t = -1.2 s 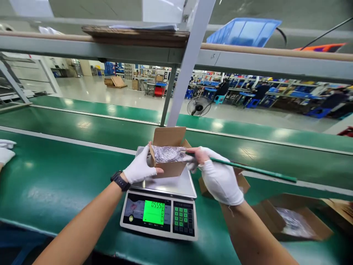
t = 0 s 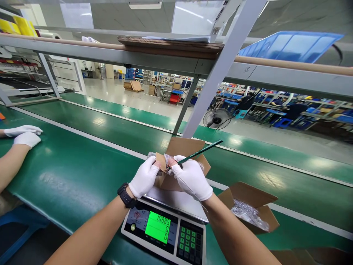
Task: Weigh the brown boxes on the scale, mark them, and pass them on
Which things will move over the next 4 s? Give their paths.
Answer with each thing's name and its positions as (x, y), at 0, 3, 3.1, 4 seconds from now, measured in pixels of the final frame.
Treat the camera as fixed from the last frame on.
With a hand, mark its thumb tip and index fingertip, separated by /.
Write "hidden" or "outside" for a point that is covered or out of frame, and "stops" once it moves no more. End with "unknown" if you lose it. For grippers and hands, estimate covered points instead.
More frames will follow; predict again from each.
green pencil: (196, 154) (292, 225) (313, 224) (198, 162)
brown cardboard box: (182, 163) hidden hidden (15, 142)
brown cardboard box: (247, 210) (247, 210) (247, 210) (185, 172)
left hand: (161, 161)/(164, 162) (130, 171)/(128, 172) (142, 162)/(141, 165) (163, 168)/(171, 168)
right hand: (170, 158)/(170, 168) (246, 200)/(239, 209) (267, 196)/(254, 205) (169, 168)/(172, 177)

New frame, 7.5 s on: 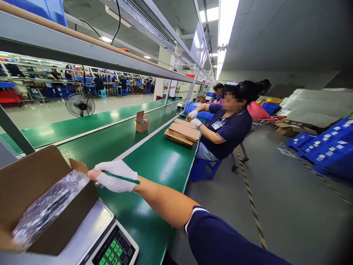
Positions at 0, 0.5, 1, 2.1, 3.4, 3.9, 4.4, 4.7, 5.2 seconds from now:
green pencil: (117, 176) (124, 174) (135, 158) (20, 193) (137, 175) (106, 139) (118, 135) (124, 171) (144, 183)
brown cardboard box: (47, 202) (29, 213) (29, 213) (32, 213) hidden hidden hidden hidden hidden
brown cardboard box: (142, 122) (142, 122) (142, 122) (142, 122) (142, 122) (91, 148) (98, 141) (67, 194) (49, 203)
right hand: (86, 172)/(94, 179) (117, 172)/(115, 174) (121, 165)/(122, 173) outside (130, 168)/(128, 168) (101, 140)/(105, 140) (101, 138)/(102, 142) (88, 173)/(91, 175) (125, 188)/(125, 190)

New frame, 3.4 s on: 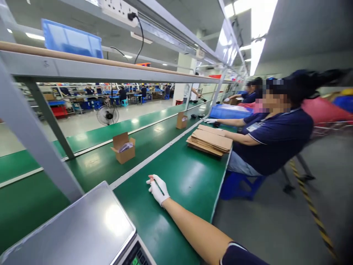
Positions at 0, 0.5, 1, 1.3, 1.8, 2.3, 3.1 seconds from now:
green pencil: (158, 186) (129, 147) (140, 145) (146, 184) (166, 197) (154, 171) (61, 205)
brown cardboard box: (124, 149) (115, 151) (109, 151) (78, 213) (83, 206) (83, 206) (75, 211)
right hand: (151, 178)/(149, 178) (124, 148)/(127, 148) (125, 147)/(125, 151) (114, 182)/(116, 183) (147, 200)/(146, 202) (129, 190)/(133, 198) outside

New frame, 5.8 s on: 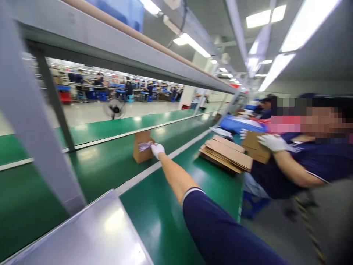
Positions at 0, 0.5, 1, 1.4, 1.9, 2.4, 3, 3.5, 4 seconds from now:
green pencil: hidden (149, 156) (162, 218) (175, 215) (178, 228) outside outside outside (114, 218)
brown cardboard box: (143, 147) (113, 168) (67, 244) (67, 244) (67, 244) (65, 240) (65, 239) (59, 252) (71, 245)
right hand: (153, 144)/(153, 148) (135, 156)/(142, 163) (145, 217)/(144, 209) (156, 220)/(155, 223) outside unknown

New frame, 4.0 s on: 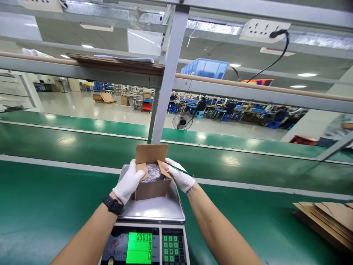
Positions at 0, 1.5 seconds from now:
green pencil: (178, 169) (182, 182)
brown cardboard box: (152, 174) (155, 181)
left hand: (148, 166)/(143, 160) (153, 185)/(154, 172)
right hand: (162, 163)/(157, 161) (164, 174)/(162, 172)

